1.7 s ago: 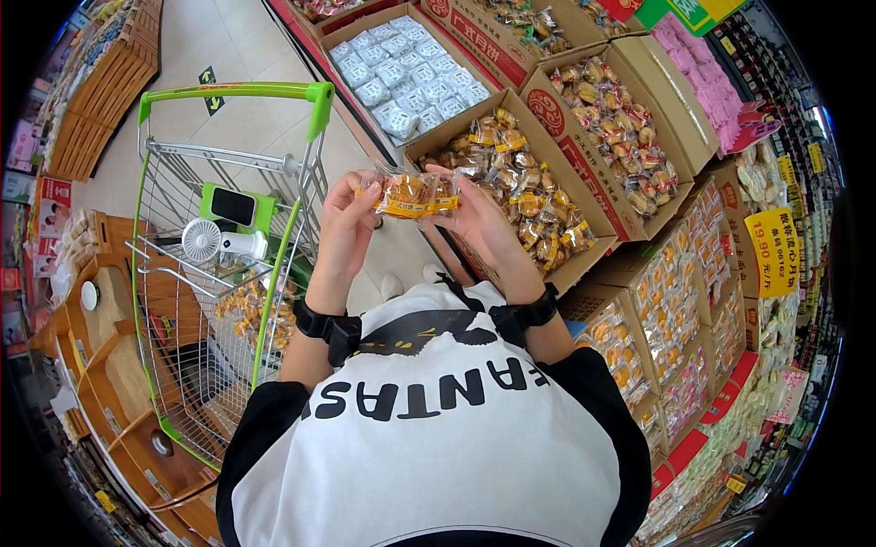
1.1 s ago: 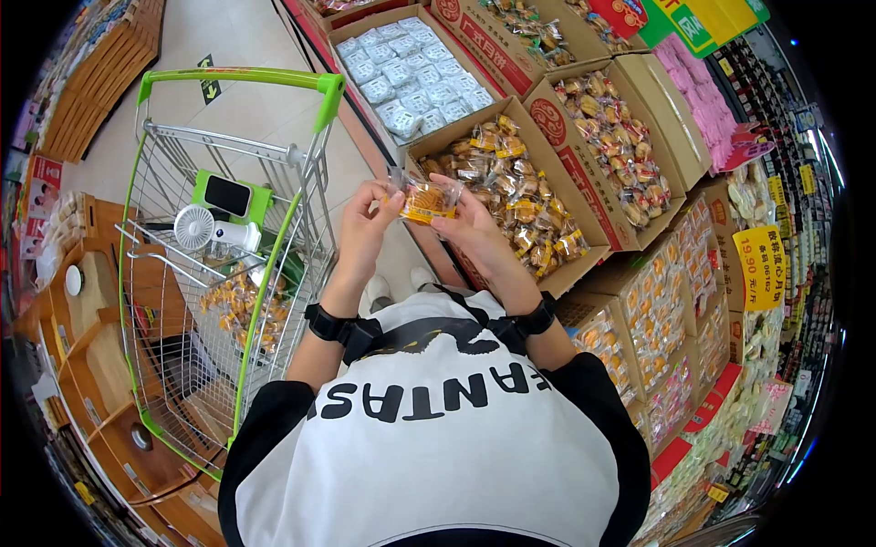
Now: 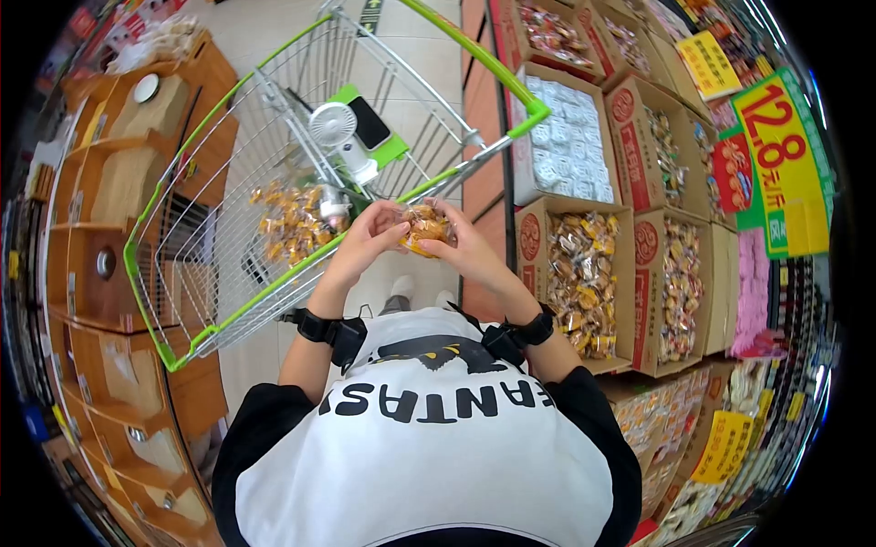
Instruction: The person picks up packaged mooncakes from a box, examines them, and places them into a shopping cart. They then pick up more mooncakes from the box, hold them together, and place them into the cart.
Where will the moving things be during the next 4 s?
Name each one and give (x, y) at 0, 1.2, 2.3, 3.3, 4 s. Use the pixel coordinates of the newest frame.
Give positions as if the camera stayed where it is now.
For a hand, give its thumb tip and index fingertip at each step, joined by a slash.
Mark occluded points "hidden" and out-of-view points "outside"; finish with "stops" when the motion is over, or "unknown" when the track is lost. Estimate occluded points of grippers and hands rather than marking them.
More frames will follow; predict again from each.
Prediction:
yellow-wrapped mooncakes: (426, 228) (268, 221) hidden hidden hidden
left hand: (406, 222)/(405, 211) (239, 235)/(245, 229) (428, 232)/(436, 222) (542, 243)/(554, 239) (537, 257)/(547, 251)
right hand: (421, 240)/(428, 199) (286, 229)/(295, 192) (467, 246)/(459, 239) (599, 307)/(604, 295) (588, 333)/(589, 330)

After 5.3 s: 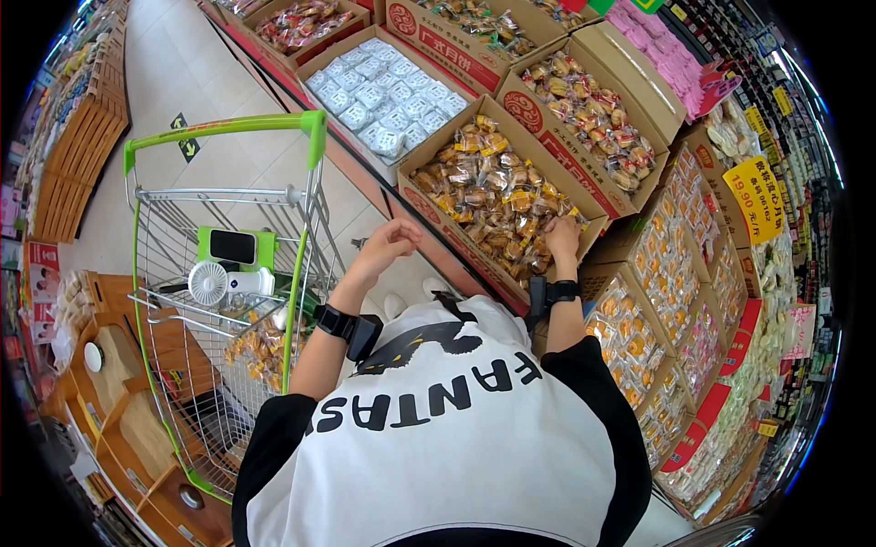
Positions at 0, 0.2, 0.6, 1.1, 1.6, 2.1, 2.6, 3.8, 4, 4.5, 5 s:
yellow-wrapped mooncake: hidden (547, 229) (511, 209) (430, 222) (414, 247) (417, 243) (417, 240) (428, 239) (423, 232) stops
left hand: (413, 243)/(419, 233) (413, 244)/(418, 234) (415, 238)/(420, 233) (403, 224)/(407, 222) (386, 230)/(388, 234) (385, 226)/(388, 233) (381, 224)/(385, 230) (412, 239)/(398, 230) (409, 233)/(395, 227) stops
right hand: (547, 231)/(550, 228) (548, 231)/(552, 231) (528, 202)/(530, 203) (459, 207)/(461, 208) (436, 223)/(436, 230) (440, 217)/(440, 223) (440, 213)/(442, 220) (456, 208)/(454, 215) (495, 184)/(493, 193) (519, 194)/(521, 195) (515, 187)/(518, 186)

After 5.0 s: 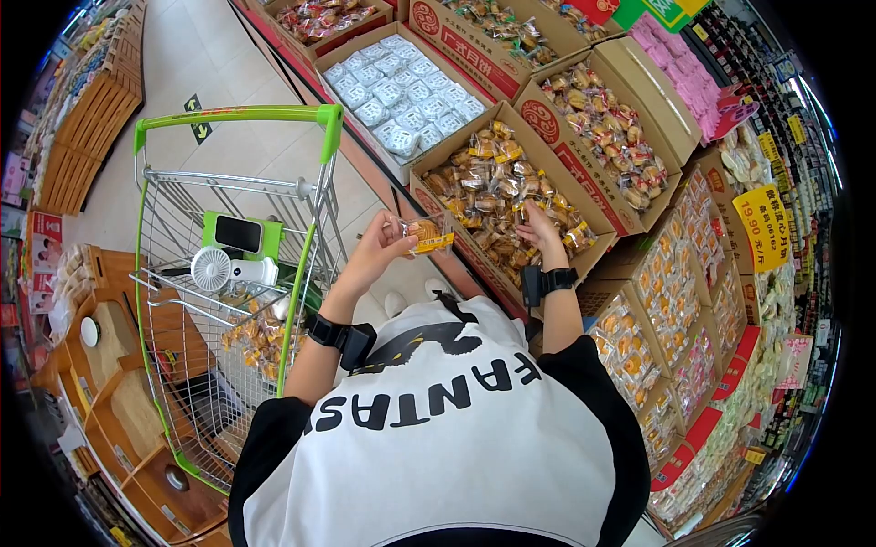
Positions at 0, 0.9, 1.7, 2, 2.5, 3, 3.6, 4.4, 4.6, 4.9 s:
yellow-wrapped mooncake: (428, 235) (416, 237) (402, 224) (395, 225) (388, 224) (377, 215) (366, 217) (315, 255) (294, 263) (271, 297)
yellow-wrapped mooncake: hidden (530, 212) (499, 190) (483, 196) (469, 208) (454, 204) (404, 251) (334, 279) (310, 285) (284, 312)
left hand: (412, 234)/(398, 229) (399, 238)/(386, 234) (387, 226)/(372, 221) (379, 228)/(365, 222) (375, 225)/(362, 218) (364, 221)/(346, 212) (358, 230)/(337, 218) (312, 282)/(297, 273) (309, 308)/(279, 285) (293, 326)/(259, 312)
right hand: (526, 196)/(529, 196) (537, 199)/(535, 201) (510, 198)/(510, 188) (494, 203)/(503, 169) (479, 206)/(480, 181) (466, 208)/(465, 181) (425, 254)/(408, 224) (353, 280)/(331, 263) (330, 287)/(304, 261) (295, 314)/(260, 251)

